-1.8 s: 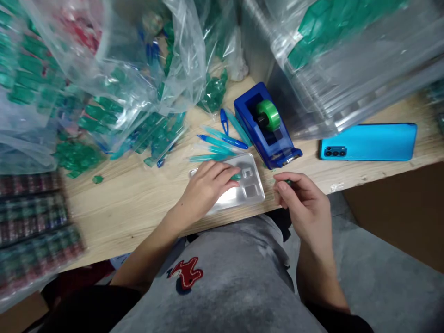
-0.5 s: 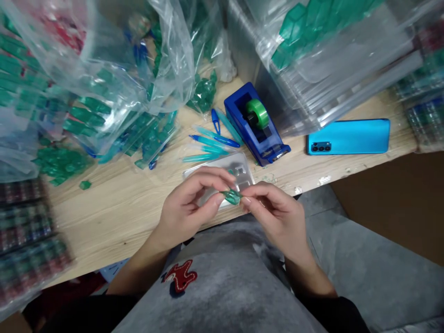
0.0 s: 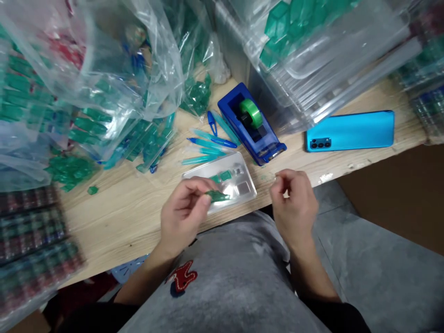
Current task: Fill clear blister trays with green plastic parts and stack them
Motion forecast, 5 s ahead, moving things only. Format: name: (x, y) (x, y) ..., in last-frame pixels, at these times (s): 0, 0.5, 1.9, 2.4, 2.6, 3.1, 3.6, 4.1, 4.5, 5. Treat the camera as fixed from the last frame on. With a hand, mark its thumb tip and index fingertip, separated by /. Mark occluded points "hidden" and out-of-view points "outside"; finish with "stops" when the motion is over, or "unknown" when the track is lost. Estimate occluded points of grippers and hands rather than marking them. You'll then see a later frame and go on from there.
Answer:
green plastic part: (218, 196) (225, 197) (240, 171) (235, 171) stops
left hand: (211, 193)/(211, 193) (219, 196)/(220, 192) (237, 187)/(239, 171) (218, 207)/(218, 210) (216, 207)/(217, 210) (207, 214)/(208, 219) (214, 208)/(213, 214) (231, 176)/(231, 171) (216, 202)/(219, 199) (211, 206)/(211, 212)
right hand: (277, 180)/(268, 181) (240, 206)/(231, 204) (277, 183)/(272, 186) (248, 177)/(237, 170) (235, 175)/(231, 167) (257, 173)/(252, 174) (242, 173)/(242, 177) (270, 180)/(264, 169) (268, 182)/(259, 177) (267, 183)/(258, 176)

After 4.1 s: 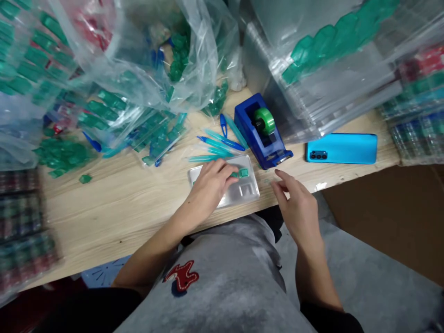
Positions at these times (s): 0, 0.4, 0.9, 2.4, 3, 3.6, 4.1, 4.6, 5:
clear blister tray: (225, 182) (225, 182) (225, 182) (330, 50) (330, 60) stops
handful of green plastic parts: hidden hidden hidden hidden hidden (136, 20) (205, 177) (196, 182) (205, 189)
left hand: (240, 177)/(239, 173) (225, 200)/(227, 197) (216, 204)/(216, 210) (180, 69)/(184, 65) unknown
right hand: (275, 184)/(270, 173) (274, 185)/(264, 180) (274, 186)/(266, 179) outside (394, 124)/(369, 106) (218, 145)/(194, 157) (206, 153)/(196, 163) (199, 161)/(188, 168) (185, 191)/(189, 191)

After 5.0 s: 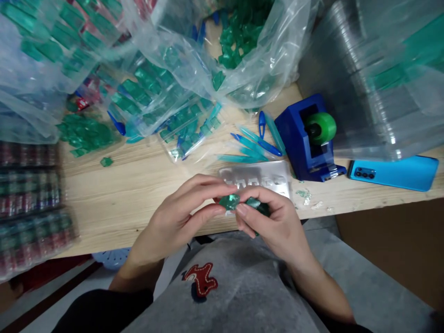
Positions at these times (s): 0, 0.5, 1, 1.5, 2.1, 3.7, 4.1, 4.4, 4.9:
handful of green plastic parts: (257, 206) (261, 218) (257, 221) (262, 221) (265, 230) (262, 228) (273, 218) (283, 217) (268, 215)
green plastic part: (229, 201) (234, 212) (234, 208) (235, 211) (234, 215) (238, 209) (238, 213) (233, 209) (239, 216)
left hand: (221, 205)/(241, 191) (224, 213)/(241, 202) (224, 215)/(241, 208) (222, 209)/(229, 203) (219, 214)/(236, 208) (230, 215)/(240, 209) (222, 217)/(226, 210) (219, 206)/(226, 201) (225, 216)/(235, 209)
right hand: (233, 205)/(235, 204) (237, 215)/(235, 218) (243, 212)/(237, 219) (247, 215)/(247, 221) (243, 219)/(239, 220) (248, 212)/(238, 213) (253, 209)/(249, 217) (254, 207)/(247, 196) (250, 210)/(246, 212)

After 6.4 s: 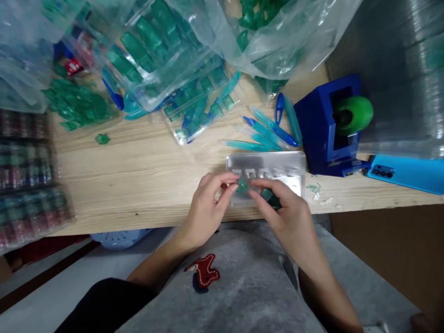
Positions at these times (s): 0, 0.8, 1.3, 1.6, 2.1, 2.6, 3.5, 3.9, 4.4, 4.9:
handful of green plastic parts: (271, 197) (287, 192) (283, 193) (275, 198) (292, 213) (317, 204) (314, 200) (297, 197) (291, 200) (312, 214)
green plastic part: (241, 186) (239, 174) stops
green plastic part: hidden hidden hidden hidden (271, 203) (250, 179) (255, 175) (273, 176) stops
green plastic part: hidden hidden hidden hidden hidden hidden hidden hidden (279, 189) (285, 206)
left hand: (233, 186)/(237, 179) (237, 184)/(246, 168) (243, 181)/(250, 173) (254, 197)/(267, 187) (257, 209)/(266, 198) (243, 186)/(253, 177) (257, 183)/(258, 174) (269, 195)/(282, 184) (274, 194)/(286, 177) (273, 204)/(292, 187)
right hand: (253, 194)/(250, 186) (270, 188)/(267, 171) (268, 191)/(263, 176) (261, 203)/(257, 173) (272, 205)/(263, 181) (294, 192)/(291, 182) (296, 188)/(292, 179) (330, 170)/(295, 168) (286, 203)/(284, 168) (289, 211)/(293, 204)

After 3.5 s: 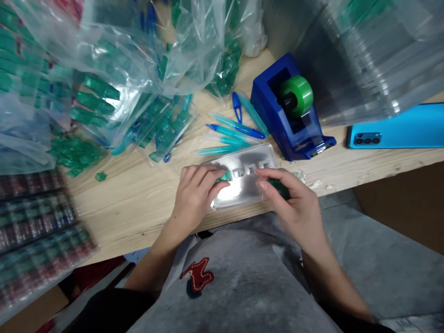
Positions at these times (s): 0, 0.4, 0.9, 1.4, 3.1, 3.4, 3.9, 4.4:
handful of green plastic parts: (280, 189) (257, 189) (251, 194) (262, 206) (265, 213) (263, 211) (259, 215) (261, 205)
green plastic part: hidden hidden (235, 186) (235, 203) (229, 204) (225, 209) (227, 228) (231, 204)
left hand: (231, 182)/(230, 174) (232, 194)/(238, 181) (234, 192)/(238, 174) (228, 202)/(234, 184) (221, 212)/(227, 194) (221, 212)/(230, 199) (231, 240)/(228, 224) (228, 210)/(229, 198)
right hand: (259, 181)/(255, 172) (282, 156)/(250, 162) (246, 199)/(239, 164) (243, 206)/(239, 199) (235, 208)/(235, 209) (232, 210)/(235, 211) (224, 231)/(235, 225) (236, 203)/(239, 206)

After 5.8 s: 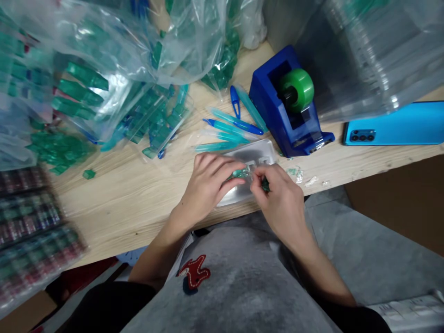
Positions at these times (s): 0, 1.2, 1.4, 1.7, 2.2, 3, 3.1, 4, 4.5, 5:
handful of green plastic parts: (265, 185) (283, 186) (287, 187) (238, 197) (229, 209) (254, 207) (261, 211) (331, 191) (293, 196) (266, 199)
green plastic part: (239, 173) (4, 172) (31, 158) hidden hidden hidden hidden hidden hidden hidden
green plastic part: hidden hidden hidden hidden hidden (218, 200) (215, 199) (241, 192) (236, 187) (239, 195)
left hand: (245, 182)/(251, 169) (32, 156)/(16, 155) (35, 147)/(19, 144) (33, 156)/(14, 144) (223, 200)/(229, 186) (208, 212)/(204, 197) (210, 214)/(203, 191) (234, 181)/(242, 170) (231, 198)/(238, 191) (232, 199)/(245, 177)

